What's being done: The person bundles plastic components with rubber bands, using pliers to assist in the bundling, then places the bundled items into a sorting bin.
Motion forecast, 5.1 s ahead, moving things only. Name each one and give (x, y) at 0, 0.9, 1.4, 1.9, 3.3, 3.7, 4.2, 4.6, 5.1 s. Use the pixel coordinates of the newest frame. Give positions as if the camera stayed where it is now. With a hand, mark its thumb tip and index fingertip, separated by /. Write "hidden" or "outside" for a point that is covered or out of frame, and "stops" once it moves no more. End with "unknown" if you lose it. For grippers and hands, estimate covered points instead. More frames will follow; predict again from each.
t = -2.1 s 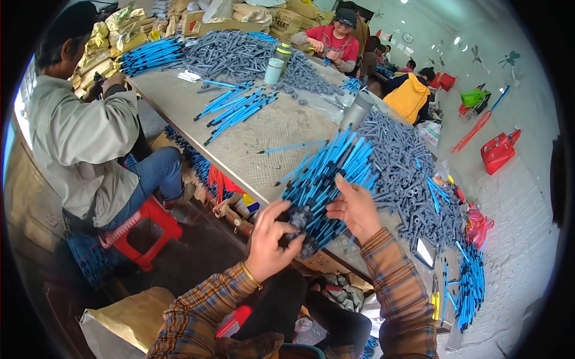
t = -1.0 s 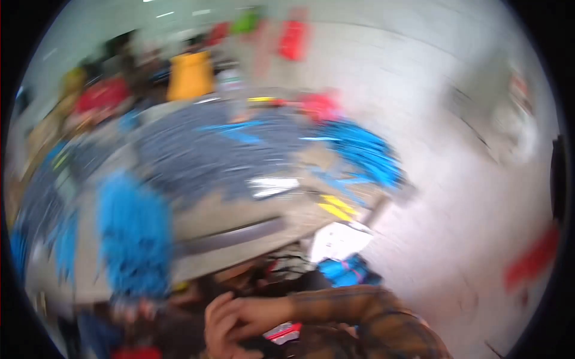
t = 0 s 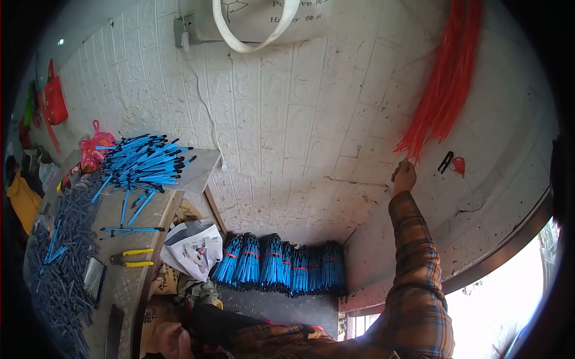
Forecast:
red plastic tie string: (412, 151) (328, 223) (187, 333) (142, 336) hidden hidden hidden hidden hidden
left hand: (183, 335)/(177, 324) outside/(97, 355) (173, 351)/(158, 338) outside outside unknown
right hand: (405, 159)/(399, 163) (191, 342)/(196, 339) outside (180, 267)/(189, 274) outside (81, 345)/(77, 354) (77, 342)/(85, 346) outside unknown

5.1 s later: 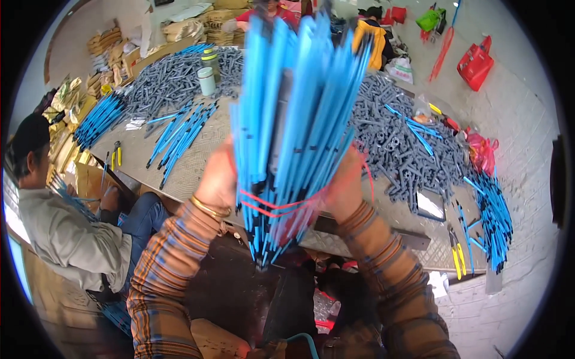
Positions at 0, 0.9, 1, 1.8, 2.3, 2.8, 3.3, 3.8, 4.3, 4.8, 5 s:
bundle of blue umbrella ribs: (289, 144) (293, 119) (296, 120) (379, 317) (364, 329) (366, 317) (358, 314) (361, 318) (361, 326) (369, 326) (371, 331)
red plastic tie string: (280, 208) (293, 181) (295, 183) (394, 225) (389, 279) (369, 304) (367, 303) (373, 313) (360, 315) (368, 330) (367, 326)
left hand: (246, 141)/(258, 133) (257, 117)/(283, 111) (264, 113)/(288, 109) (390, 288)/(378, 283) (358, 302)/(357, 298) (361, 304)/(355, 296) (349, 330)/(349, 324) (349, 328)/(354, 324) (347, 333)/(347, 331) (353, 330)/(352, 331) (357, 328)/(356, 328)
right hand: (335, 135)/(317, 135) (329, 116)/(320, 115) (331, 119)/(322, 117) (377, 248)/(372, 260) (389, 285)/(378, 298) (363, 307)/(359, 318) (368, 308)/(361, 318) (377, 319)/(371, 333) (366, 328)/(360, 329) (388, 337)/(379, 341) (415, 329)/(406, 327)

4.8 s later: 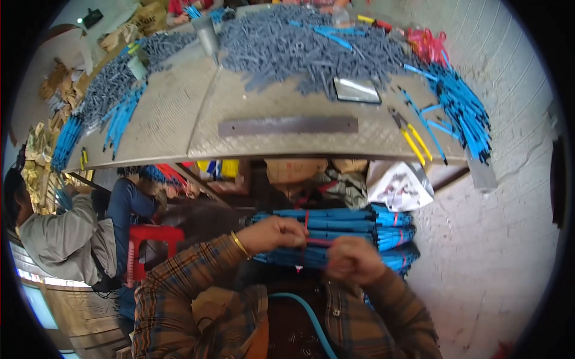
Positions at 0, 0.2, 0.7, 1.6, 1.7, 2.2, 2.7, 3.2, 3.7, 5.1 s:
bundle of blue umbrella ribs: (314, 235) (316, 241) (312, 240) (313, 241) (314, 239) (313, 238) (315, 239) (311, 249) (314, 247) (308, 239)
red plastic tie string: (314, 241) (310, 235) (312, 235) (310, 228) (309, 225) (307, 197) (312, 239) (310, 252) (307, 244) (315, 234)
left hand: (300, 244)/(303, 247) (303, 241)/(305, 243) (302, 240)/(304, 244) (304, 233)/(307, 238) (304, 231)/(307, 236) (307, 203)/(312, 210) (293, 255)/(292, 261) (283, 260)/(286, 267) (287, 260)/(292, 260) (310, 253)/(308, 256)
right hand: (340, 247)/(329, 253) (372, 233)/(359, 232) (329, 230)/(319, 230) (344, 228)/(332, 239) (347, 225)/(338, 237) (318, 223)/(319, 230) (323, 215)/(326, 210) (319, 227)/(321, 223) (319, 229)/(323, 228) (299, 183)/(307, 188)

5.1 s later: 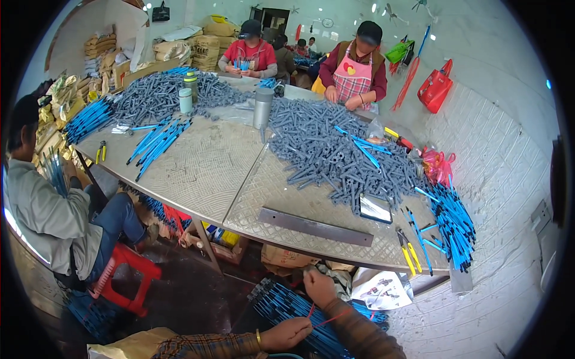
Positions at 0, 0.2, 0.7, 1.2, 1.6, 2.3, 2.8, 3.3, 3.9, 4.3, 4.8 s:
bundle of blue umbrella ribs: (307, 319) (305, 323) (300, 332) (293, 331) (295, 334) (289, 339) (287, 338) (288, 336) (293, 332) stops
red plastic tie string: (314, 316) (313, 320) (302, 334) (295, 341) (312, 343) (287, 340) (287, 334) (285, 333) (287, 335) (285, 327) (285, 329)
left hand: (311, 330)/(307, 333) (306, 335)/(301, 337) (284, 347)/(282, 350) (262, 340)/(266, 346) (272, 316)/(275, 317) (295, 306)/(294, 310) (286, 314)/(287, 319) (289, 320)/(287, 329) (290, 311)/(288, 325) (285, 306)/(284, 322) (283, 305)/(282, 322)
right hand: (307, 271)/(312, 275) (301, 285)/(307, 288) (288, 319)/(287, 321) (289, 314)/(287, 319) (299, 313)/(295, 318) (288, 314)/(288, 317) (292, 312)/(292, 316) (285, 309)/(286, 305) (292, 332)/(295, 334) (289, 329)/(292, 328) (292, 330)/(293, 329)

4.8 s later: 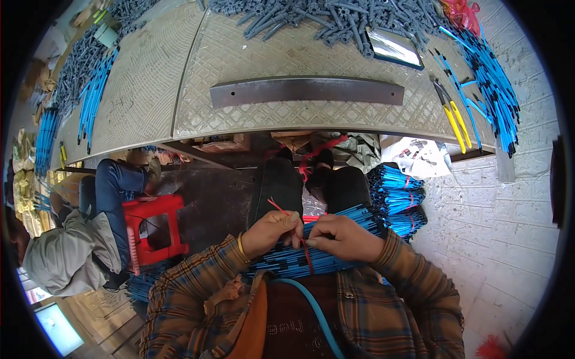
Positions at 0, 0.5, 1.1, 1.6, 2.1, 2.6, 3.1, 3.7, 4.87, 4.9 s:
bundle of blue umbrella ribs: (310, 249) (312, 247) (311, 246) (315, 247) (315, 246) (316, 247) (316, 244) (327, 240) (266, 227) (266, 227)
red plastic tie string: (305, 247) (301, 239) (306, 240) (309, 251) (309, 247) (310, 259) (310, 253) hidden hidden hidden
left hand: (294, 214)/(300, 235) (301, 216)/(305, 231) (299, 227)/(296, 230) (310, 228)/(314, 242) (311, 256)/(309, 252) (306, 254)/(308, 250) (307, 249)/(305, 248) (303, 253)/(304, 250) (323, 240)/(327, 229) (324, 239)/(327, 229)
right hand: (313, 248)/(314, 244) (310, 247)/(306, 253) (311, 270)/(315, 273) unknown

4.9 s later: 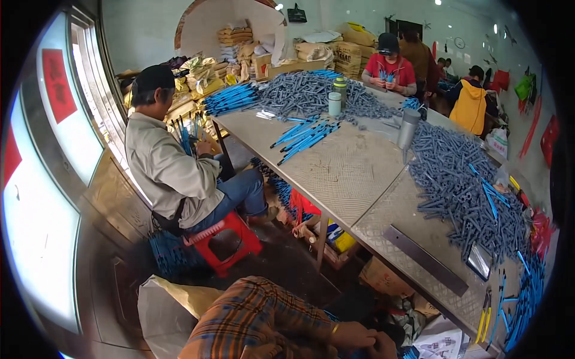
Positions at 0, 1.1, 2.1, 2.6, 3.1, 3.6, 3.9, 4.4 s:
bundle of blue umbrella ribs: (331, 317) (352, 347) outside outside outside outside outside outside
red plastic tie string: hidden (340, 337) outside outside outside outside outside outside
left hand: (359, 349)/(367, 344) (330, 334)/(351, 322) (401, 246)/(394, 251) (379, 206)/(373, 208) (371, 197)/(364, 196) (368, 195)/(360, 191) (383, 229)/(383, 231) (391, 253)/(397, 257)
right hand: (367, 343)/(370, 335) outside/(356, 337) outside outside outside outside outside outside

